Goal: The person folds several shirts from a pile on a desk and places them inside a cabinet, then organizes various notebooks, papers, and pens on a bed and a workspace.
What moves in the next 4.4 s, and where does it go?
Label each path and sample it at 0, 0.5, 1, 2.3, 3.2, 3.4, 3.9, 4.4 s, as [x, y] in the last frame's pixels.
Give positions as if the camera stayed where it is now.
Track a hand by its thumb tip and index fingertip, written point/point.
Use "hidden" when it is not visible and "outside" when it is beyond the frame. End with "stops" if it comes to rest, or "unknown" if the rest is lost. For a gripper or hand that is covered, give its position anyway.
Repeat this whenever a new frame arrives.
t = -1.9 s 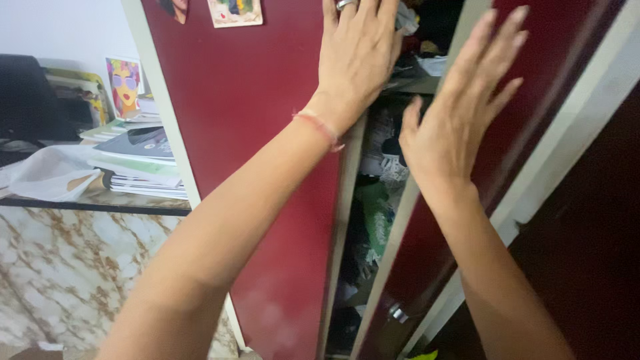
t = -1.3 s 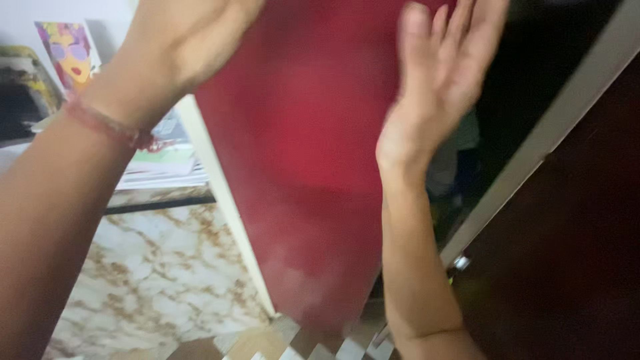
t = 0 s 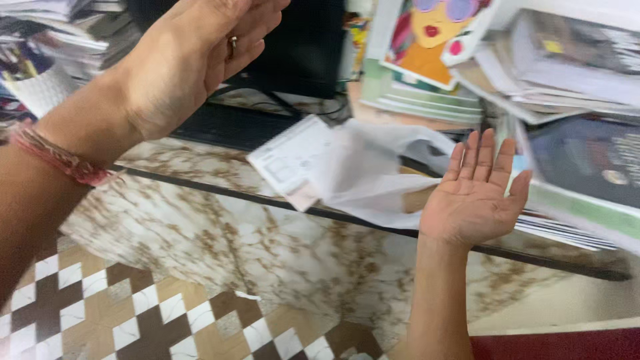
right hand: [531, 178]/[509, 139] [262, 145]/[284, 107] [38, 85]/[96, 49] outside outside outside outside outside

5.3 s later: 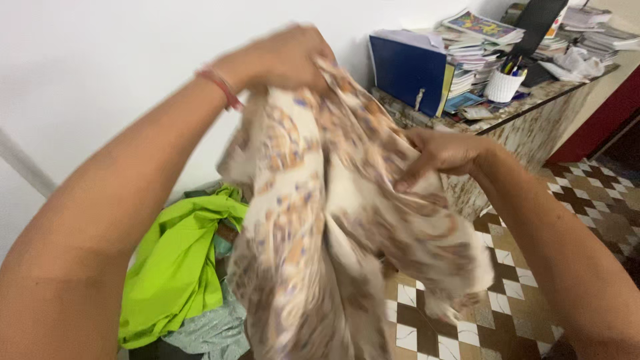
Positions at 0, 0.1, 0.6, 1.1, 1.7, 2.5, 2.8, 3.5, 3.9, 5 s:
cream paisley print top: [335, 210] [320, 195] [283, 122] [273, 188] [303, 174] [327, 171] [337, 139] [339, 181] [342, 190] [353, 149]
left hand: [324, 96]/[324, 76] [296, 66]/[301, 46] [207, 85]/[194, 55] [259, 112]/[257, 58] [311, 43]/[319, 31] [268, 65]/[256, 70] outside [279, 134]/[283, 116] [262, 116]/[262, 100] [237, 61]/[238, 43]
right hand: [401, 183]/[378, 156] [413, 200]/[387, 166] [482, 75]/[491, 69] outside [338, 71]/[333, 85] [415, 73]/[406, 93] [424, 73]/[410, 88] [422, 141]/[415, 139] [438, 139]/[433, 132] [543, 120]/[541, 101]

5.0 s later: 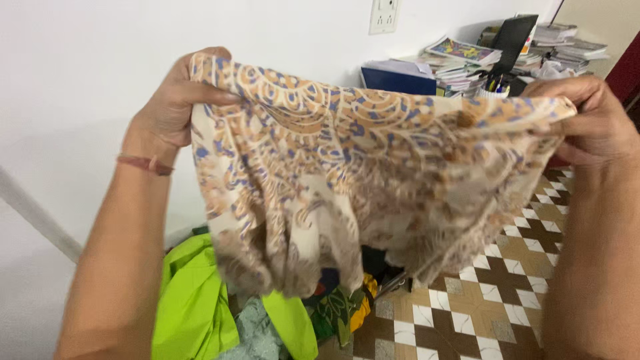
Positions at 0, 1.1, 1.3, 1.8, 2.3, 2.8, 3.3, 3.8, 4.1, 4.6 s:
cream paisley print top: [355, 165] [326, 199] [329, 205] [333, 224] [349, 221] [323, 193] [327, 286] [313, 250] [322, 242] [330, 171]
lime green shirt: [195, 305] [195, 305] [195, 305] [195, 305] [195, 305] [195, 305] [195, 305] [195, 305] [195, 305] [210, 207]
left hand: [246, 101]/[245, 85] [334, 135]/[348, 98] [312, 137]/[321, 103] [314, 170]/[341, 145] [344, 134]/[325, 147] [322, 112]/[338, 101] [329, 242]/[320, 192] [324, 272]/[323, 239] [340, 278]/[337, 245] [254, 241]/[252, 230]
right hand: [517, 122]/[513, 107] [397, 160]/[391, 141] [397, 155]/[387, 139] [375, 163]/[373, 145] [349, 173]/[358, 136] [334, 236]/[342, 169] [342, 239]/[330, 219] [349, 261]/[348, 259] [346, 245]/[342, 245] [332, 211]/[319, 185]

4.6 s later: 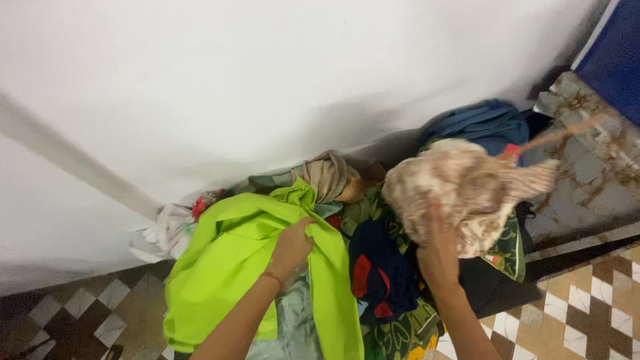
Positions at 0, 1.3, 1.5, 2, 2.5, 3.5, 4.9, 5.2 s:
cream paisley print top: [460, 195] [399, 220] stops
lime green shirt: [250, 260] [279, 308] outside hidden hidden hidden hidden hidden
left hand: [311, 240]/[314, 222] [368, 358]/[355, 320] [329, 339]/[330, 319] outside/[299, 323] outside outside outside outside
right hand: [432, 246]/[430, 204] [340, 272]/[332, 263] [350, 280]/[336, 270] outside outside outside outside outside

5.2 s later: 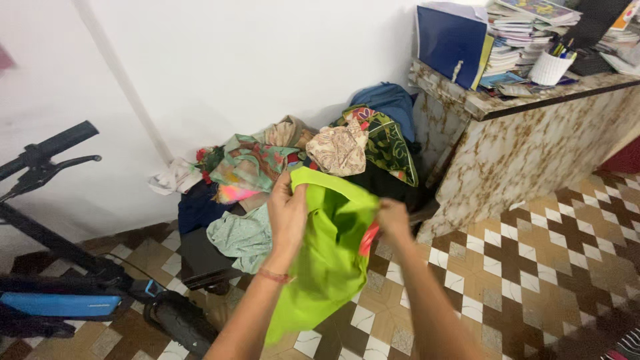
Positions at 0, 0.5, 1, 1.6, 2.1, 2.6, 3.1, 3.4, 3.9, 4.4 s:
lime green shirt: [325, 250] [355, 251] [351, 216] [342, 207] [377, 175] [357, 179] [348, 198] [357, 189] [375, 187] [391, 187]
left hand: [302, 178]/[308, 178] [345, 201]/[337, 154] [385, 112]/[376, 106] [290, 155]/[302, 95] [300, 99]/[318, 88] outside [308, 21]/[316, 43] [299, 60]/[295, 48] [290, 81]/[276, 85] [314, 77]/[315, 95]
right hand: [376, 208]/[375, 200] [360, 155]/[346, 147] [404, 189]/[397, 153] [436, 125]/[437, 114] [487, 87]/[483, 84] [481, 164]/[459, 149] [487, 136]/[496, 135] [488, 126]/[493, 119] [563, 115]/[556, 125] [542, 124]/[526, 142]

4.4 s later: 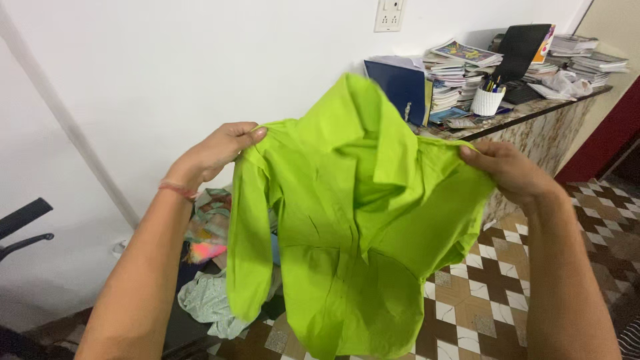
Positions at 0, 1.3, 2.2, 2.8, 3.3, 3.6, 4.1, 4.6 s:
lime green shirt: [350, 220] [343, 244] [401, 244] [379, 246] [410, 228] [402, 279] [381, 268] [379, 294]
left hand: [268, 132]/[272, 146] [363, 171]/[375, 150] [381, 235]/[347, 208] [316, 181]/[310, 168] [379, 268]/[391, 251] [384, 244]/[393, 233] [369, 196]/[382, 198] [325, 233]/[337, 241]
right hand: [465, 151]/[457, 167] [374, 184]/[374, 142] [393, 159]/[395, 138] [411, 216]/[416, 200] [377, 140]/[390, 99] [379, 174]/[386, 151] [449, 269]/[404, 251] [410, 276]/[401, 270]

